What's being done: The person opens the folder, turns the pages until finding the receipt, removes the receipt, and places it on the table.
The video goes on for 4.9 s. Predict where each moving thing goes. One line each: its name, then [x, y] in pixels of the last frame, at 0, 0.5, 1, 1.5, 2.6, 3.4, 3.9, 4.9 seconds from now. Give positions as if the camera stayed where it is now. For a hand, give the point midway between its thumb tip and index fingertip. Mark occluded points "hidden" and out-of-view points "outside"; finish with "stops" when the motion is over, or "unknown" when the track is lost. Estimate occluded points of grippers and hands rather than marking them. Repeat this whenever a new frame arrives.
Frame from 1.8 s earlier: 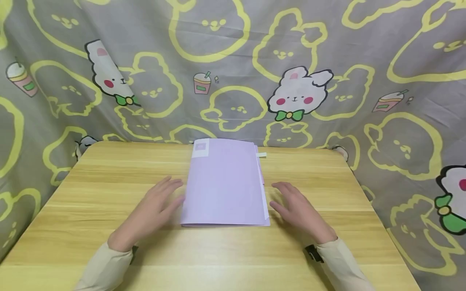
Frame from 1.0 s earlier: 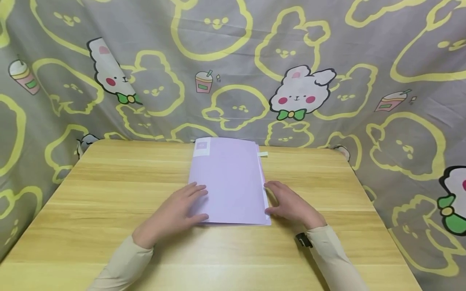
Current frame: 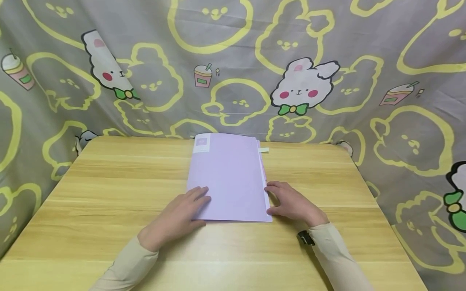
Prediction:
lavender folder: [226, 178] [227, 178] [228, 177] [228, 173] [218, 168] [205, 168] [198, 168] [186, 169]
left hand: [206, 212] [205, 211] [204, 207] [200, 200] [188, 187] [172, 179] [163, 176] [121, 169]

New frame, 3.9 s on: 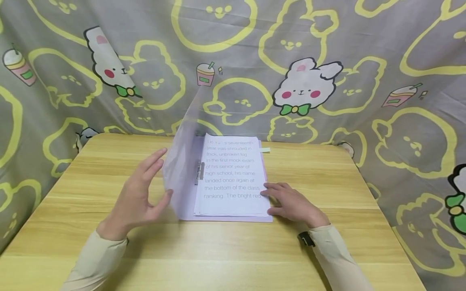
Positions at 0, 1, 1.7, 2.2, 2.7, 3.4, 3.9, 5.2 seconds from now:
lavender folder: [201, 167] [188, 168] [186, 169] [182, 170] [180, 171] stops
left hand: [166, 175] [124, 167] [105, 164] [106, 164] [119, 170] [151, 181] [168, 192] [173, 199]

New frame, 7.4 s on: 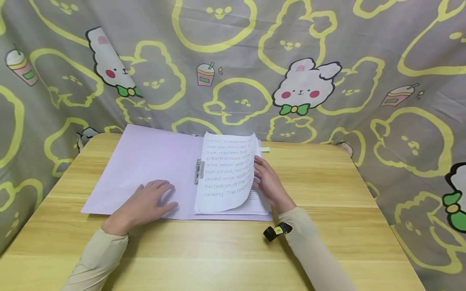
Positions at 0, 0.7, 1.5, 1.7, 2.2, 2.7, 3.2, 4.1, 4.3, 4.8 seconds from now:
large-print white page: [228, 172] [224, 172] [219, 168] [216, 167] [217, 166] [211, 167] [203, 169] [188, 167] [186, 167] [183, 167]
left hand: [174, 197] [173, 192] [170, 183] [170, 183] [169, 182] [165, 176] [164, 175] [166, 177] stops
right hand: [254, 160] [240, 156] [224, 155] [221, 154] [223, 152] [218, 156] [212, 159] [198, 173] [196, 175] [190, 182]

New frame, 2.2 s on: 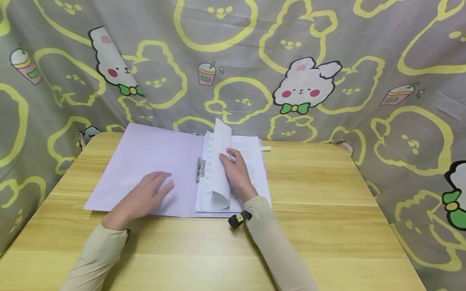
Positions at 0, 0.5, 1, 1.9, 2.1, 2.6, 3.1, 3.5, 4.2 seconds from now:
large-print white page: [218, 165] [212, 166] [204, 168] [189, 166] [188, 166] [184, 166] stops
left hand: [170, 180] [167, 174] [166, 173] [168, 175] [168, 176] [169, 178] [165, 179] [160, 188] [161, 183]
right hand: [224, 151] [219, 155] [213, 158] [200, 171] [197, 173] [192, 180] [191, 183] [198, 173] [193, 181]

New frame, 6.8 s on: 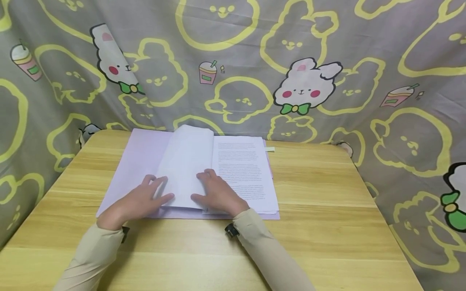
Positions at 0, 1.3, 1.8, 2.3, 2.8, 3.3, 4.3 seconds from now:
left hand: [169, 188] [173, 195] stops
right hand: [194, 186] [192, 197] [209, 175] [243, 157] [262, 155] [267, 159] [268, 156]

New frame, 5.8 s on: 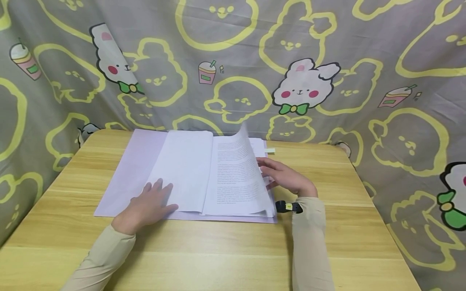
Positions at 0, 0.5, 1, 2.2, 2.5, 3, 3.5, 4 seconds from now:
large-print white page: hidden [183, 171] [183, 171] [184, 171] [183, 171] [183, 171] [177, 168] [175, 167]
small-print white page: [237, 174] [234, 173] [231, 172] [232, 169] [228, 169] [225, 169] [207, 169] [203, 169]
right hand: [257, 164] [254, 154] [249, 152] [235, 158] [232, 160] [228, 161] [221, 166] [215, 170]

